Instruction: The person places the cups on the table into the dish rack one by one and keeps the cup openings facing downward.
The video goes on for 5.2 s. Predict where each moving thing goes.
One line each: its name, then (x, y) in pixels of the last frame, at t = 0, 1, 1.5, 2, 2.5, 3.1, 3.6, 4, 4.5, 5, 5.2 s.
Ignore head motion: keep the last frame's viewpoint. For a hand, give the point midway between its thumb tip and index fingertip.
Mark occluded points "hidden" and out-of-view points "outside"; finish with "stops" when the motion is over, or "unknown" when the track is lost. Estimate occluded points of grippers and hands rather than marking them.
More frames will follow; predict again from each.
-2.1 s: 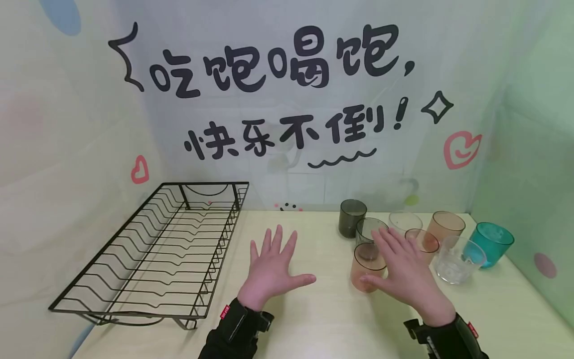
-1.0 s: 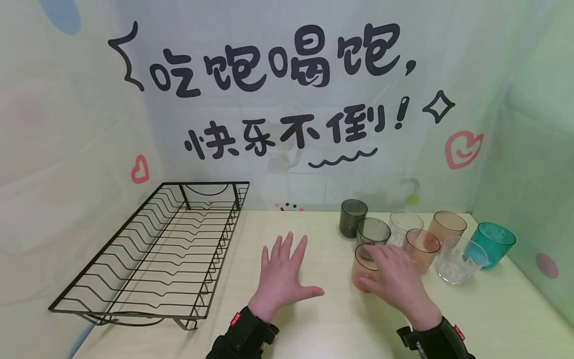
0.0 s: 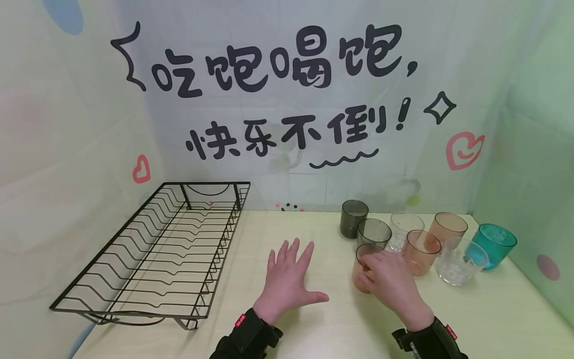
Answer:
pink translucent cup: (367, 268) (362, 269) (364, 258) (365, 245) (364, 232) (355, 224) (348, 223) (343, 224) stops
left hand: (315, 265) (320, 264) (318, 255) (314, 244) (310, 234) (314, 226) (319, 223) (323, 222) stops
right hand: (354, 265) (354, 264) (357, 256) (361, 244) (363, 235) (361, 229) (357, 228) stops

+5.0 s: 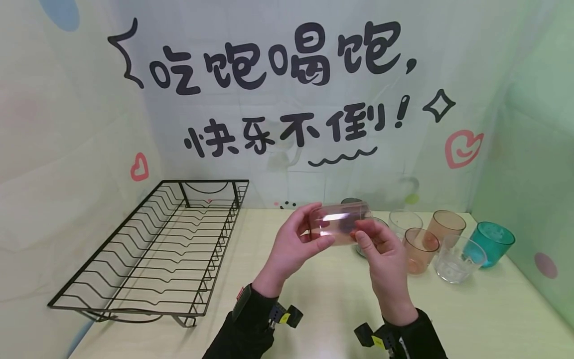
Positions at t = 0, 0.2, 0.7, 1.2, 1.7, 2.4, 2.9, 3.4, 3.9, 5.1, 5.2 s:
pink translucent cup: (338, 223) (338, 222) (328, 215) (311, 206) (296, 199) (266, 196) (249, 194) (231, 189) (211, 184) (183, 188) (182, 189)
left hand: (322, 219) (322, 218) (311, 211) (295, 202) (279, 195) (253, 192) (238, 188) (221, 181) (202, 177) (180, 182) (179, 182)
right hand: (350, 227) (351, 226) (365, 219) (376, 218) (382, 220) (383, 228) (392, 232) (402, 235) (406, 237) (417, 233) (417, 233)

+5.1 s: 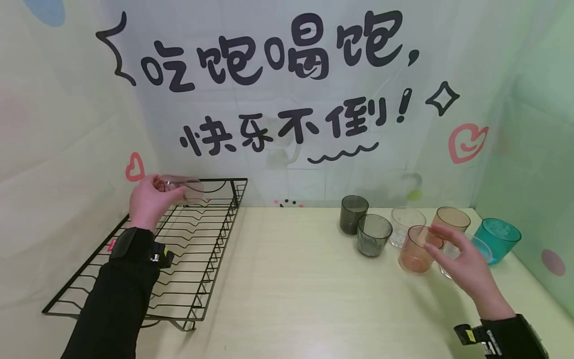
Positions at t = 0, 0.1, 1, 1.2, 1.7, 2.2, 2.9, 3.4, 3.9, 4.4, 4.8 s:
left hand: (175, 183) (174, 183) (172, 191) (175, 192) (175, 191) (176, 193) (171, 191) (174, 189) (173, 188) (178, 188) (186, 188)
right hand: (420, 232) (420, 232) (415, 231) (410, 228) (394, 224) (385, 227) (388, 231) (386, 230) (379, 228) (375, 230) (372, 231)

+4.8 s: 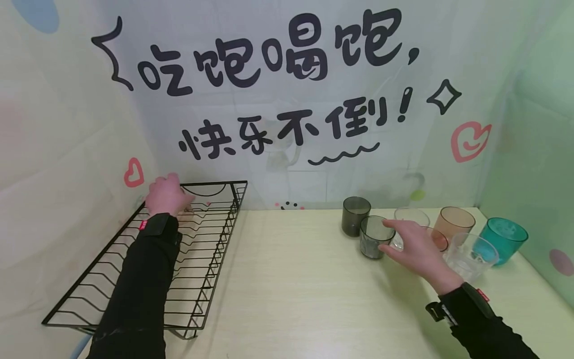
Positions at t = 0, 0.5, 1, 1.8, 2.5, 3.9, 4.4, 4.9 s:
light gray translucent cup: (376, 237) (376, 237) (376, 237) (376, 237) (376, 239) (369, 237) (367, 232) (364, 226)
left hand: (185, 192) (196, 192) (204, 192) (227, 192) (246, 197) (272, 205) (277, 209) (282, 211)
right hand: (374, 233) (368, 233) (365, 236) (363, 239) (363, 241) (362, 243) (361, 239) (360, 235)

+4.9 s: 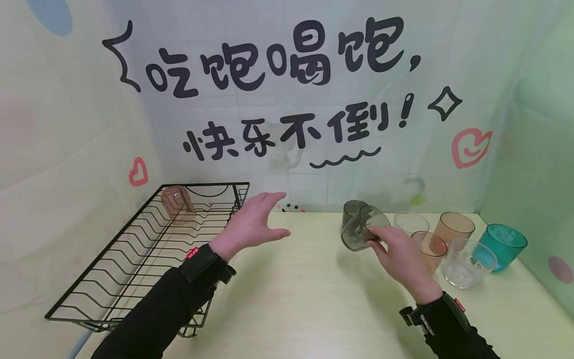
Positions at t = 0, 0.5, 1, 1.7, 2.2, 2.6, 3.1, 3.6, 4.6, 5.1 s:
light gray translucent cup: (364, 228) (363, 221) (360, 214) (354, 205) (354, 200) (349, 200) (341, 201) (335, 204) (328, 203) (320, 201)
left hand: (284, 212) (289, 212) (295, 209) (302, 205) (308, 203) (312, 200) (315, 200) (316, 202) (311, 200) (302, 198)
right hand: (360, 237) (361, 231) (360, 228) (358, 218) (360, 214) (356, 214) (347, 216) (342, 219) (347, 214) (352, 214)

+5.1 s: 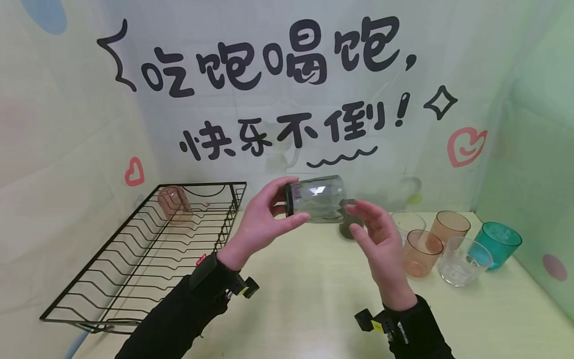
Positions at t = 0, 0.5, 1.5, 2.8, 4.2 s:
light gray translucent cup: (316, 200) (304, 198) (277, 195) (246, 196) (212, 187)
left hand: (299, 198) (286, 196) (262, 193) (234, 191) (203, 181)
right hand: (348, 213) (358, 214) (373, 216) (389, 220) (403, 228)

